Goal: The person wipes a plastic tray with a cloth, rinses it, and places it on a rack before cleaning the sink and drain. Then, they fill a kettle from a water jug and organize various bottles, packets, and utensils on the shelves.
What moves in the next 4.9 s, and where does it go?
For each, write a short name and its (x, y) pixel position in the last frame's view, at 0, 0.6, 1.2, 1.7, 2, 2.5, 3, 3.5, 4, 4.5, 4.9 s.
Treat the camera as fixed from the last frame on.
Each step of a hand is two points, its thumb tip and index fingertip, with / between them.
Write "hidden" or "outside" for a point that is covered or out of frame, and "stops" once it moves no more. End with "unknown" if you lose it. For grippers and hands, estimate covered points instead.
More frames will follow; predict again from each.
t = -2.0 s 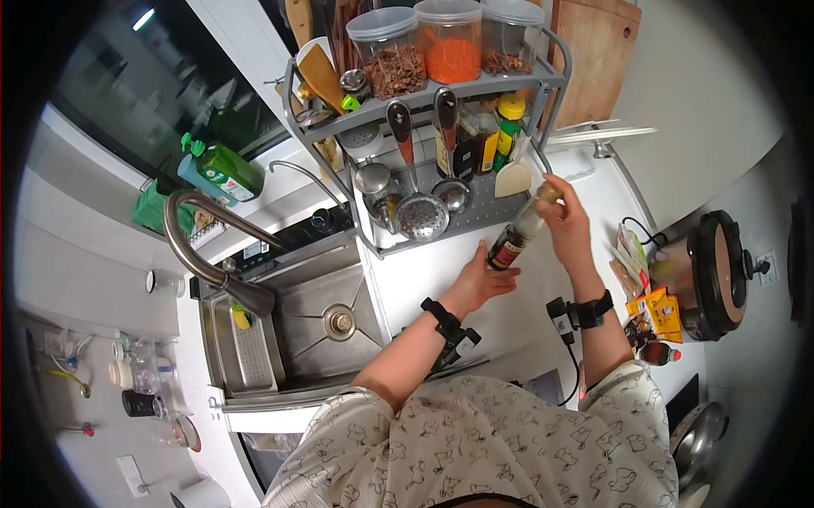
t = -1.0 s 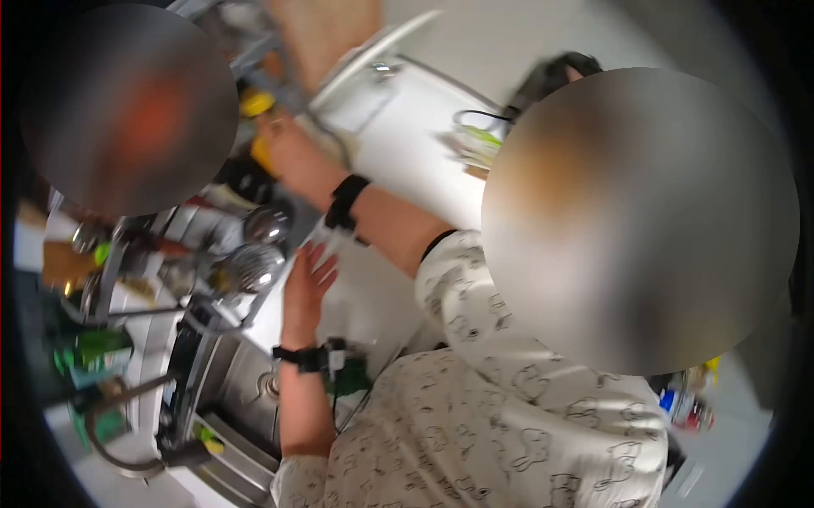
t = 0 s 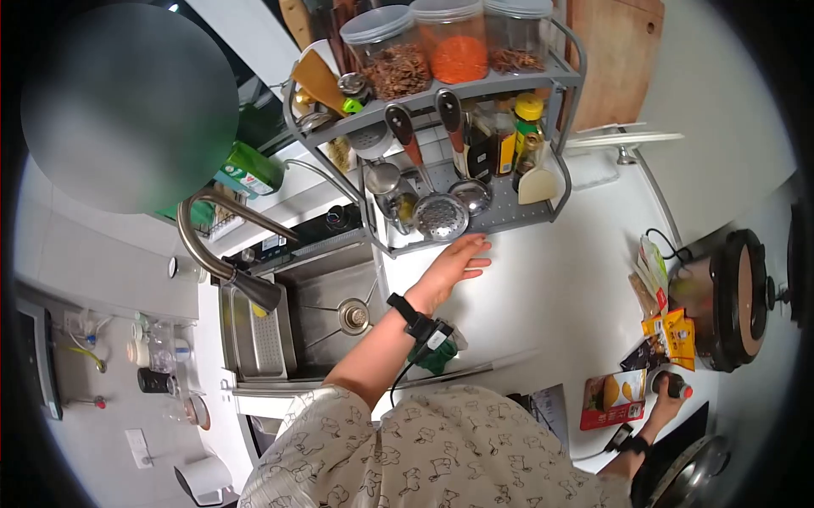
small dark sauce bottle with red cap: (670, 385) (514, 214) (499, 176) (503, 182) stops
red and white spice packet: (613, 399) (613, 399) (613, 399) (613, 399) (631, 395) (609, 355) (604, 352) (611, 357) (612, 363) (636, 384) (591, 350)
yellow and dark spice packet: (663, 342) (663, 342) (663, 342) (663, 342) (663, 342) (663, 342) (657, 346) (661, 350) (667, 342) (665, 351) (596, 302)
steel ladle with wooden handle: (471, 196) (453, 204) (470, 199) stops
left hand: (478, 239)/(485, 237) (472, 207)/(459, 171) (477, 214)/(471, 182) (487, 246)/(487, 213) (509, 287)/(516, 255) (579, 336)/(592, 320) (580, 332)/(582, 326) (588, 336)/(589, 334) (589, 341)/(592, 339) (607, 353)/(613, 349) (570, 323)/(574, 314)
right hand: (667, 377)/(679, 378) (506, 227)/(532, 200) (497, 198)/(521, 170) (647, 388)/(658, 388) (641, 397)/(644, 394) (617, 364)/(622, 356) (653, 354)/(663, 364) (667, 369)/(664, 379) (678, 355)/(676, 363) (673, 365)/(680, 351) (604, 336)/(608, 315)

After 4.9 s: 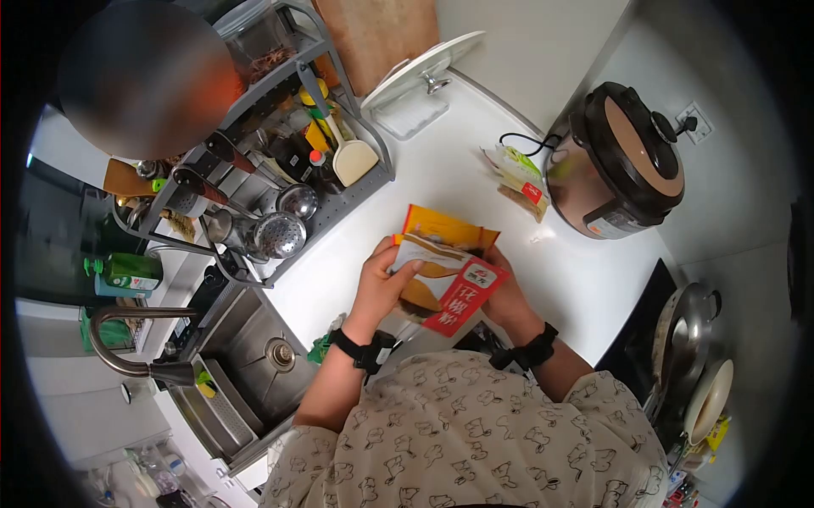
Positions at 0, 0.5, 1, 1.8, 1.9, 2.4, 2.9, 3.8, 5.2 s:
red and white spice packet: (445, 284) (374, 267) (351, 242) (316, 167) (302, 171) (268, 183) (265, 185) (281, 181) (267, 185)
yellow and dark spice packet: (448, 232) (365, 228) (356, 182) (327, 119) (305, 125) (258, 194) (261, 188) (267, 179) hidden
steel ladle with wooden handle: (296, 202) (296, 202) (296, 202) (319, 234) (317, 239) (284, 230) (285, 231) (293, 209) (293, 209)
perforated steel skimmer with wooden handle: (279, 235) (279, 235) (279, 235) (280, 268) (274, 274) (267, 236) (272, 234) (280, 234) (280, 234)
left hand: (423, 267)/(425, 256) (355, 265)/(349, 252) (344, 233)/(339, 217) (294, 209)/(291, 206) (291, 215)/(288, 212) (278, 227)/(266, 212) (280, 234)/(262, 215) (268, 308)/(261, 294) (349, 445)/(337, 424)
right hand: (470, 260)/(465, 238) (446, 256)/(434, 218) (385, 238)/(384, 226) (345, 170)/(350, 174) (325, 175)/(330, 178) (277, 190)/(287, 190) (281, 188)/(286, 181) (290, 201)/(299, 198) (537, 201)/(543, 180)

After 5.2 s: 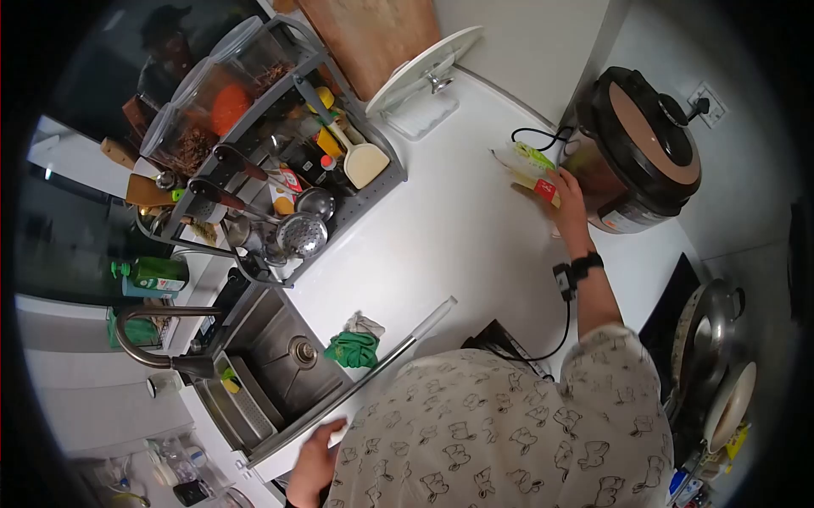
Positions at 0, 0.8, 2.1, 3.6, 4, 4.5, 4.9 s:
white and green food pouches: (530, 171) (430, 208) (394, 202) outside outside outside outside
clear zip bag of brown spice: (532, 199) (446, 252) (403, 261) (267, 365) (262, 378) (253, 371) (253, 370)
left hand: (353, 438)/(343, 417) (405, 225)/(380, 202) (361, 241)/(345, 220) (254, 383)/(258, 379) (247, 397)/(252, 393) (238, 387)/(246, 379) (238, 383)/(248, 380)
right hand: (548, 196)/(553, 173) (455, 197)/(448, 187) (415, 243)/(410, 223) outside outside outside outside

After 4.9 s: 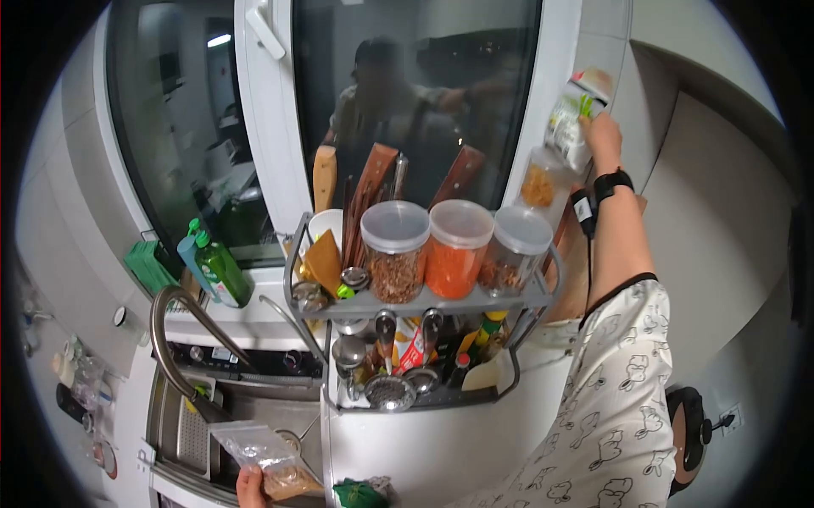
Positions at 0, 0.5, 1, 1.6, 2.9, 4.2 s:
white and green food pouches: (576, 119) (559, 167) (571, 193) (563, 209) (555, 236) (555, 236)
clear zip bag of brown spice: (265, 458) (271, 457) (265, 464) (258, 457) (368, 431) hidden
left hand: (256, 470)/(265, 474) (258, 466)/(265, 458) (253, 473)/(258, 468) (247, 465)/(253, 459) (348, 448)/(354, 444) unknown
right hand: (579, 117)/(593, 124) (568, 164)/(584, 176) (571, 200)/(579, 222) (555, 231)/(568, 244) (398, 471)/(396, 442) unknown

